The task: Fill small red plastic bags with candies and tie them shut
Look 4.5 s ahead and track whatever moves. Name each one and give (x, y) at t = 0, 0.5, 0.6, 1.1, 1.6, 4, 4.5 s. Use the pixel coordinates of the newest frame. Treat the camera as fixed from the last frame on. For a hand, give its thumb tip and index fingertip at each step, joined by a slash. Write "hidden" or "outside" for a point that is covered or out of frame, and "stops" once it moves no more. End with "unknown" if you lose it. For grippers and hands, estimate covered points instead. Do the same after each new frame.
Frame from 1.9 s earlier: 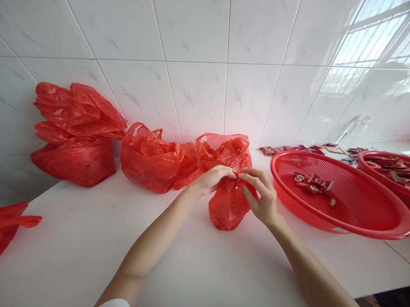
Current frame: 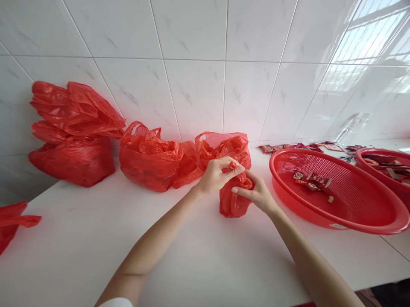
small filled red plastic bag: (234, 195) (231, 197) (230, 194) (233, 209) (230, 204) hidden hidden
left hand: (245, 167)/(242, 175) (242, 164)/(236, 175) (244, 165)/(238, 178) (240, 161)/(233, 173) (243, 165)/(236, 176) unknown
right hand: (232, 188)/(232, 175) (236, 184)/(231, 188) (238, 182)/(231, 184) (230, 190)/(237, 197) (231, 183)/(241, 194) (234, 202)/(232, 205) (236, 206)/(231, 209)

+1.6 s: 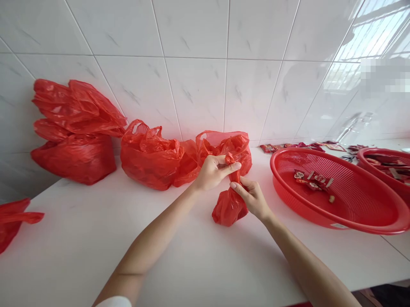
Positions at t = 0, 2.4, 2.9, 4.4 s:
small red plastic bag: hidden (229, 153) (227, 153) (214, 124)
right hand: (231, 182)/(241, 193) (235, 201)/(232, 204) (236, 205)/(231, 208) (238, 195)/(234, 191)

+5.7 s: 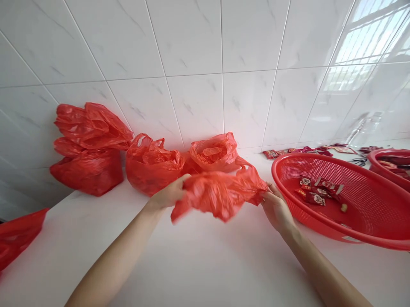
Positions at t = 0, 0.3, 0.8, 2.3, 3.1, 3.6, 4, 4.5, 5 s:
small red plastic bag: (219, 192) (236, 210) (235, 197) (224, 207) (232, 209) (231, 212) (233, 207) (235, 216) (234, 212)
left hand: (208, 206)/(202, 208) (197, 224)/(200, 235) (213, 221)/(209, 228) (213, 226)/(223, 202) (216, 218)/(211, 224) (207, 227)/(216, 210) (214, 206)/(217, 212) (214, 232)/(221, 224) (217, 211)/(217, 213)
right hand: (260, 188)/(258, 184) (266, 197)/(262, 179) (243, 223)/(229, 218) (236, 213)/(226, 216) (248, 218)/(248, 201) (245, 225)/(245, 202) (248, 210)/(245, 206) (245, 225)/(247, 203) (250, 217)/(244, 204)

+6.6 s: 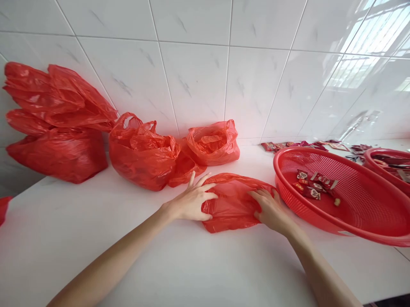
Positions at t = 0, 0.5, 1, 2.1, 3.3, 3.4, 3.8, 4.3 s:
handful of wrapped candies: (315, 186) (315, 186) (315, 186) (315, 186) (315, 186) (315, 186) (309, 188) (306, 187)
left hand: (210, 217)/(217, 203) (215, 207)/(218, 193) (213, 215)/(215, 195) (228, 216)/(231, 217) (234, 225)/(237, 221) stops
right hand: (263, 211)/(247, 200) (261, 213)/(243, 198) (261, 208)/(247, 194) (250, 198)/(244, 194) (306, 191)/(308, 175) (302, 195)/(305, 173) (301, 194)/(291, 181) (297, 189)/(300, 186)

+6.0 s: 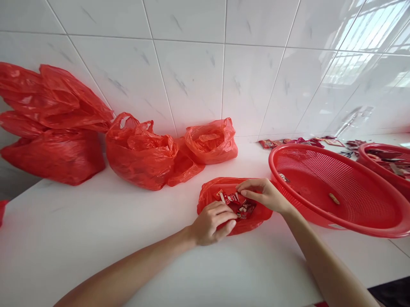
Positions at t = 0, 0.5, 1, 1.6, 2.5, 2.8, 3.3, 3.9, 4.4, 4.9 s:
red wrapped candy: hidden (237, 212) (231, 202) (231, 204) (230, 203) (230, 201) (230, 199) (230, 200) (231, 201) (229, 198)
left hand: (233, 221)/(238, 220) (232, 217)/(235, 206) (228, 200)/(229, 206) (231, 204)/(230, 201) (230, 202)/(231, 204) (227, 197)/(232, 201) (230, 198)/(232, 196) (230, 197)/(232, 197) (233, 201)/(233, 199) (229, 194)/(228, 199)
right hand: (240, 193)/(237, 193) (238, 213)/(239, 212) (234, 205)/(234, 201) (230, 205)/(236, 211) (232, 202)/(234, 206) (233, 199)/(233, 202) (231, 199)/(231, 198) (233, 197)/(233, 201) (232, 198)/(232, 203) (232, 198)/(231, 196)

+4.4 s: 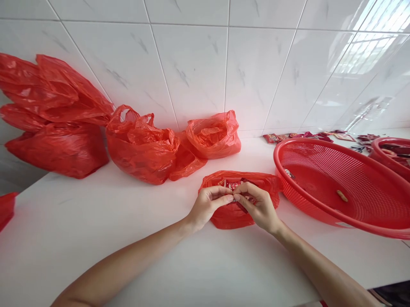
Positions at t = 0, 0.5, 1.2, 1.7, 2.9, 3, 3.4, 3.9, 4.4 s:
right hand: (235, 194)/(234, 198) (234, 193)/(234, 192) (240, 192)/(238, 183) (239, 193)/(236, 186) (236, 197)/(233, 194) stops

